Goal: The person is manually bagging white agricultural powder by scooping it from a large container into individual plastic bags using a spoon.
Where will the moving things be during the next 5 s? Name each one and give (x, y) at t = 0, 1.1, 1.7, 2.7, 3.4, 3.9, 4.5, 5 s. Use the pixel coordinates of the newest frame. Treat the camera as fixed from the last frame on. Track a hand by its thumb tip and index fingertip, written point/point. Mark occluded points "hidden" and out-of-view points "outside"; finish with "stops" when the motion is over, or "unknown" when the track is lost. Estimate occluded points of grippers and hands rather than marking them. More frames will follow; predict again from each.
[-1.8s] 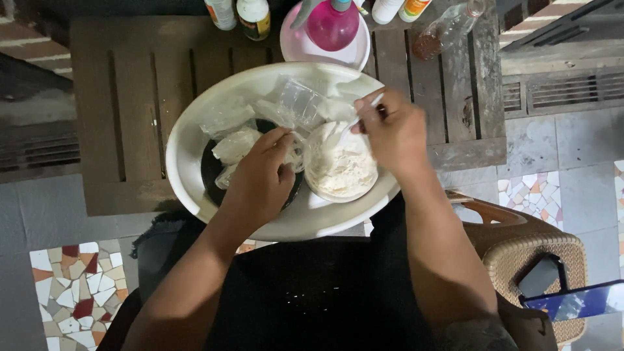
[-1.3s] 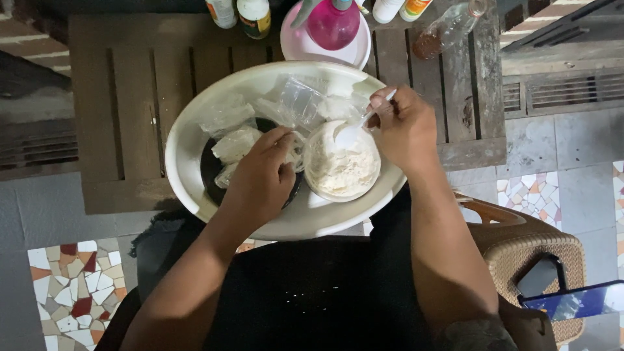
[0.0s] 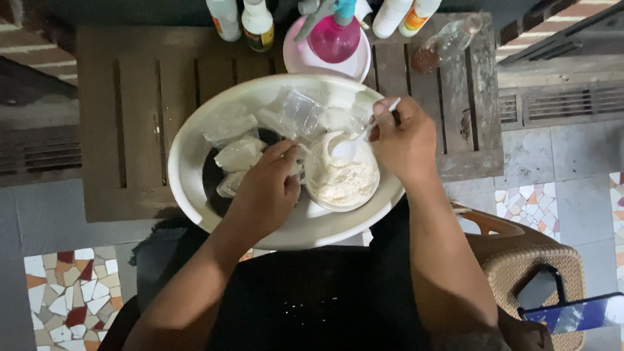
white plastic spoon: (365, 131) hidden (350, 138) (365, 135) (361, 135) (358, 135) (345, 139) (357, 135)
right hand: (381, 105)/(376, 113) (312, 164)/(306, 167) (355, 117)/(354, 125) (383, 107)/(378, 113) (306, 171)/(299, 174) (375, 113)/(372, 121) (352, 119)/(349, 131) (374, 108)/(368, 116)

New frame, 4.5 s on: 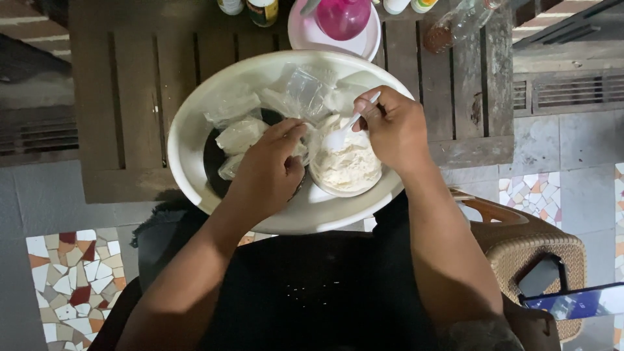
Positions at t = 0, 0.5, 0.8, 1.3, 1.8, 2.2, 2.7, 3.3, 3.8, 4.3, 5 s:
white plastic spoon: (352, 121) (365, 117) (369, 117) (345, 133) (345, 121) (341, 126) (341, 126) (343, 126) (353, 122) (364, 121) (312, 161)
right hand: (360, 100)/(356, 113) (384, 89)/(377, 97) (407, 84)/(393, 92) (363, 123)/(351, 134) (350, 103)/(345, 111) (346, 108)/(340, 117) (346, 108)/(341, 117) (347, 107)/(346, 118) (363, 98)/(361, 107) (398, 87)/(387, 98) (319, 153)/(310, 159)

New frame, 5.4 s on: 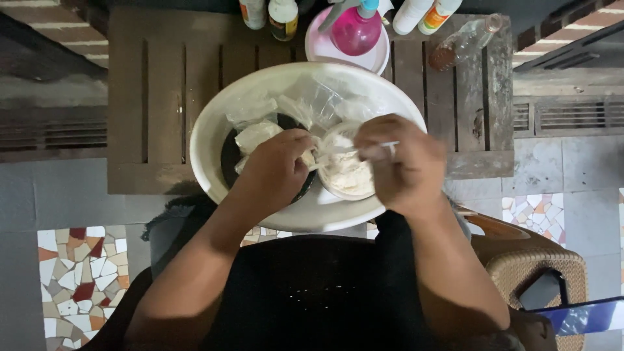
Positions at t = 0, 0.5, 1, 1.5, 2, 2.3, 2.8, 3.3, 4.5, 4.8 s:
white plastic spoon: (353, 148) (372, 142) (372, 142) (370, 148) (369, 146) (364, 147) (360, 149) (359, 150) (355, 140) (345, 140)
small clear plastic bag: (311, 155) (309, 150) (305, 147) (307, 148) (309, 147) (305, 148) (305, 151) (302, 149) (303, 149) (298, 153)
left hand: (299, 160)/(312, 143) (299, 158)/(309, 135) (296, 154)/(307, 131) (294, 151)/(309, 125) (292, 151)/(309, 125) (287, 153)/(304, 130) (298, 158)/(309, 134) (289, 151)/(287, 145) (286, 132)/(297, 144) (288, 153)/(282, 146)
right hand: (362, 139)/(352, 149) (321, 148)/(329, 136) (316, 141)/(328, 137) (322, 140)/(323, 146) (328, 142)/(333, 151) (321, 149)/(329, 155) (324, 154)/(320, 143) (316, 145)/(315, 140) (317, 145)/(313, 134) (315, 148)/(308, 140)

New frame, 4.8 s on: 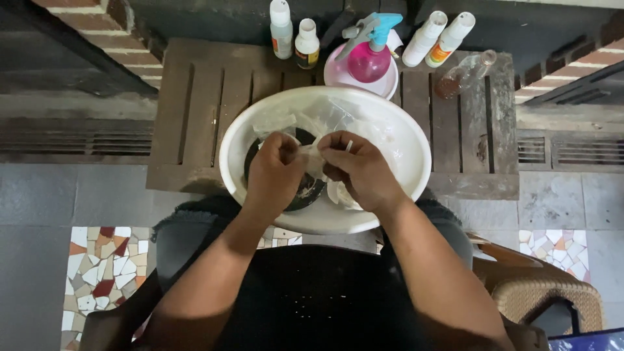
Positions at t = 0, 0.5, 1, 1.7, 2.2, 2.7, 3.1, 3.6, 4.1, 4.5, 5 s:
white plastic spoon: (351, 149) (360, 157) (368, 163) (376, 148) (381, 142) (380, 136) (378, 144) (375, 144) (380, 143) (387, 143) (362, 143)
left hand: (302, 158)/(298, 152) (293, 155)/(299, 164) (304, 157)/(306, 161) (311, 163)/(313, 155) (313, 166)/(318, 148) (313, 164)/(313, 160) (317, 175)/(323, 172) (310, 157)/(312, 154) (313, 157)/(315, 148) (314, 160)/(318, 144) (316, 162)/(322, 148)
right hand: (325, 154)/(320, 148) (319, 171)/(311, 163) (326, 179)/(314, 173) (369, 130)/(357, 126) (382, 124)/(376, 124) (391, 121)/(387, 116) (385, 126)/(382, 123) (382, 125)/(379, 122) (393, 121)/(389, 118) (413, 117)/(405, 113) (385, 123)/(377, 117)

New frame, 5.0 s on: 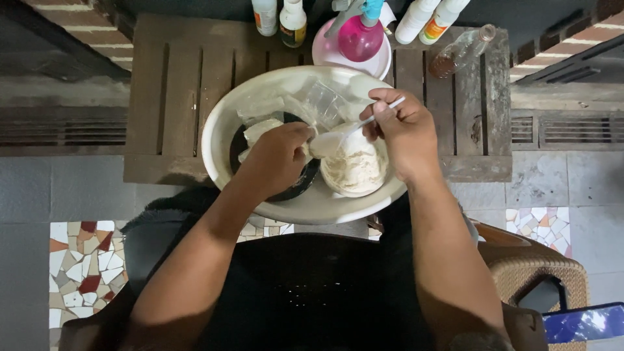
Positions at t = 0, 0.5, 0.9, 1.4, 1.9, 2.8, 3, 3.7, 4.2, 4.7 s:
white plastic spoon: (356, 126) (354, 127) (353, 128) (351, 129) (372, 125) (364, 129) (364, 129) (374, 125) (384, 124) (355, 125)
left hand: (307, 148)/(313, 132) (305, 151)/(310, 129) (294, 161)/(298, 140) (306, 149)/(310, 137) (305, 151)/(311, 136) (305, 155)/(314, 136) (304, 153)/(312, 136) (304, 153)/(312, 136) stops
right hand: (380, 104)/(371, 97) (320, 150)/(309, 140) (322, 147)/(312, 136) (363, 116)/(360, 93) (380, 105)/(379, 101) (369, 111)/(369, 104) (371, 110)/(371, 104) (387, 103)/(386, 96) (415, 95)/(410, 87) (377, 105)/(376, 93)

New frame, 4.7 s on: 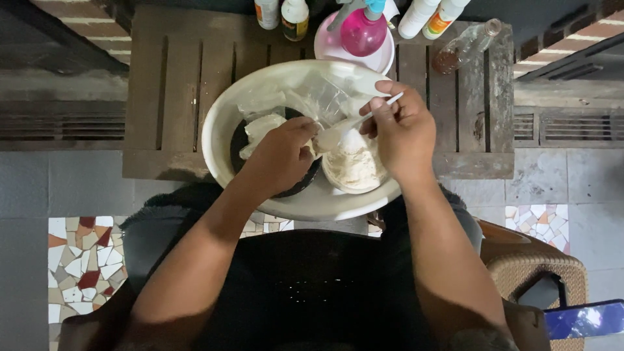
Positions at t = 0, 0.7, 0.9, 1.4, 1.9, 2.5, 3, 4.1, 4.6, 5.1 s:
white plastic spoon: (358, 121) (371, 117) (361, 121) (355, 124) (354, 129) (354, 136) (355, 138) (371, 120) (383, 120) (371, 123)
right hand: (380, 101)/(380, 89) (388, 99)/(384, 91) (372, 103)/(370, 97) (357, 116)/(351, 106) (355, 121)/(347, 112) (361, 123)/(351, 113) (362, 124)/(352, 113) (381, 110)/(370, 108) (395, 102)/(390, 97) (378, 103)/(381, 98)

